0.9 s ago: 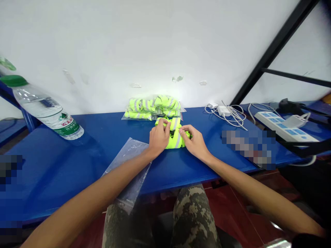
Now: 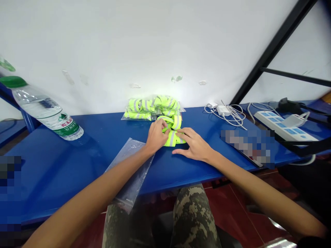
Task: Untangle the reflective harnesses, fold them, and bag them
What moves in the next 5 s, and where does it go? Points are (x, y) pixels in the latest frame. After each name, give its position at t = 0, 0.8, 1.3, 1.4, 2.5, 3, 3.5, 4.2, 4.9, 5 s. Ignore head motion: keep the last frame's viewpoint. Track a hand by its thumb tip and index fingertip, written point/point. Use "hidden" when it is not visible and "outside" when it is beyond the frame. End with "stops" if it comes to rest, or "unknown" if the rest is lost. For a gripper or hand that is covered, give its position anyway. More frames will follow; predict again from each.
neon yellow reflective harness: (171, 132) (171, 131) (171, 135) (171, 134) (173, 127) (172, 126) (173, 126) (173, 127) (177, 122) (179, 121)
clear zip plastic bag: (130, 172) (130, 172) (130, 172) (130, 172) (130, 172) (130, 172) (130, 172) (130, 172) (154, 139) (153, 139)
left hand: (167, 130)/(166, 128) (163, 118)/(164, 121) (163, 121)/(162, 118) (164, 121)/(162, 118) (165, 116)/(164, 123) (164, 113)/(163, 120) (166, 112)/(165, 116) (166, 111)/(166, 114) (159, 131)/(151, 131) (169, 137)/(156, 136)
right hand: (175, 148)/(174, 136) (179, 126)/(177, 125) (172, 149)/(171, 131) (172, 151)/(170, 132) (174, 122)/(176, 129) (170, 119)/(169, 119) (168, 132)/(167, 120) (166, 132)/(167, 122) (174, 126)/(177, 115) (176, 124)/(179, 114)

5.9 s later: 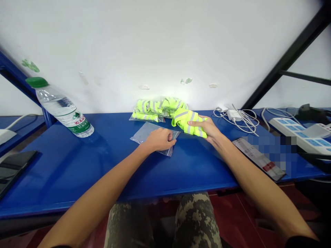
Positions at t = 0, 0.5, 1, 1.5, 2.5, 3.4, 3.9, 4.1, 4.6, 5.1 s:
neon yellow reflective harness: (190, 122) (190, 122) (190, 123) (190, 127) (188, 133) (183, 134) (184, 131) (185, 129) stops
clear zip plastic bag: (155, 138) (154, 137) (154, 137) (157, 135) (153, 130) (155, 115) (158, 106) (162, 105) (164, 110) (166, 110)
left hand: (176, 141)/(169, 142) (171, 140)/(169, 143) (179, 137)/(166, 140) (175, 132)/(171, 137) (169, 132)/(168, 135) (175, 130)/(173, 132) (177, 129)/(175, 130) (175, 127)/(173, 127) (171, 126)/(170, 128) (169, 129)/(171, 124)
right hand: (188, 125)/(187, 116) (188, 124)/(187, 117) (189, 126)/(185, 119) (190, 129)/(185, 123) (184, 139)/(185, 125) (177, 137)/(180, 127) (179, 134)/(180, 124) (180, 132)/(182, 122) (182, 128)/(187, 120) (184, 127)/(185, 121)

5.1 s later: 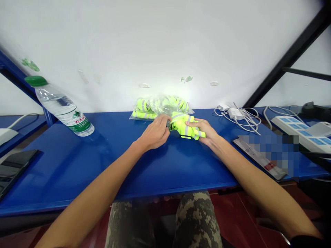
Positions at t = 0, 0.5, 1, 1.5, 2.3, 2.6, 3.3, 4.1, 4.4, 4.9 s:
neon yellow reflective harness: (185, 126) (186, 127) (185, 127) (186, 129) (183, 132) (181, 133) (183, 129) (185, 124) stops
clear zip plastic bag: (165, 107) (166, 108) (162, 110) (155, 114) (157, 116) (152, 109) (169, 108) (173, 108) (170, 108) (171, 112)
left hand: (169, 128)/(171, 123) (170, 129)/(169, 128) (164, 128)/(167, 127) (168, 133)/(170, 134) (173, 126)/(174, 126) (175, 126)/(176, 127) (178, 130)/(181, 126) (179, 131)/(174, 120) (175, 130)/(173, 122) (184, 137)/(186, 133)
right hand: (184, 126)/(185, 120) (185, 127)/(183, 121) (185, 123)/(181, 119) (185, 126)/(181, 117) (178, 133)/(180, 122) (175, 133)/(177, 122) (179, 125)/(187, 120) (188, 117)/(190, 117) (181, 132)/(188, 118) (185, 121)/(194, 120)

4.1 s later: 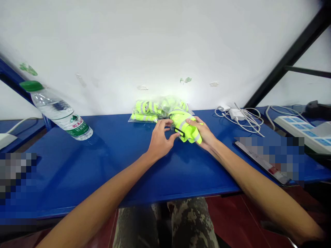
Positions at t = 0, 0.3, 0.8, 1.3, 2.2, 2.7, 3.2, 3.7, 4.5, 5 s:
neon yellow reflective harness: (185, 127) (183, 127) (185, 125) (177, 125) (167, 126) (163, 124) (166, 123) (167, 124) (168, 130) (170, 129)
clear zip plastic bag: (172, 110) (169, 111) (171, 115) (169, 122) (166, 126) (164, 125) (166, 124) (168, 125) (168, 131) (170, 129)
left hand: (179, 134)/(173, 123) (175, 133)/(173, 125) (184, 140)/(185, 137) (181, 133)/(171, 133) (178, 134)/(174, 128) (171, 137)/(170, 136) (168, 145)/(178, 140) (170, 148)/(176, 144) (184, 155)/(181, 128) (174, 125)/(177, 123)
right hand: (187, 120)/(190, 119) (180, 135)/(188, 120) (185, 123)/(194, 122) (182, 128)/(185, 120) (179, 126)/(184, 130) (179, 136)/(181, 134) (181, 132)/(183, 130) (183, 132)/(186, 128) (188, 129)/(189, 122) (184, 130)/(184, 128)

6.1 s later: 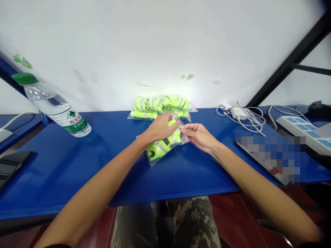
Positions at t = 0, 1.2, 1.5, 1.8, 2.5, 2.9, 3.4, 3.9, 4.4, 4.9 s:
left hand: (181, 122)/(175, 121) (182, 124)/(179, 121) (182, 121)/(179, 118) (177, 117)/(174, 114) (179, 121)/(176, 112) (180, 124)/(180, 112) (178, 121)/(177, 120) (180, 120)/(181, 119) stops
right hand: (180, 131)/(181, 131) (181, 133)/(182, 129) (182, 132)/(182, 125) (182, 131)/(183, 123) (181, 130)/(183, 124) (182, 132)/(185, 127) (181, 131)/(181, 128) (179, 133)/(176, 137) (179, 131)/(182, 130) (179, 134)/(183, 127)

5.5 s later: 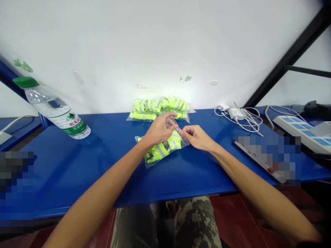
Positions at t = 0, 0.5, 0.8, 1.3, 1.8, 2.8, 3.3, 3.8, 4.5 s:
neon yellow reflective harness: (161, 146) (159, 143) (159, 143) (166, 146) (168, 146) (174, 137) (174, 137) (164, 134) (159, 132)
clear zip plastic bag: (162, 145) (160, 141) (160, 141) (167, 145) (168, 145) (174, 136) (174, 136) (165, 134) (160, 132)
left hand: (177, 126)/(179, 117) (173, 121)/(172, 114) (172, 120)/(171, 112) (177, 119)/(172, 131) (181, 119)/(175, 125) (178, 123)/(171, 128) (178, 124)/(172, 129) (173, 124)/(168, 119) (172, 128)/(168, 121)
right hand: (178, 132)/(186, 140) (179, 131)/(187, 141) (179, 130)/(184, 140) (180, 128)/(184, 136) (178, 128)/(181, 137) (181, 121)/(184, 130) (182, 123)/(183, 130) (181, 128)/(179, 131) (179, 134)/(179, 127)

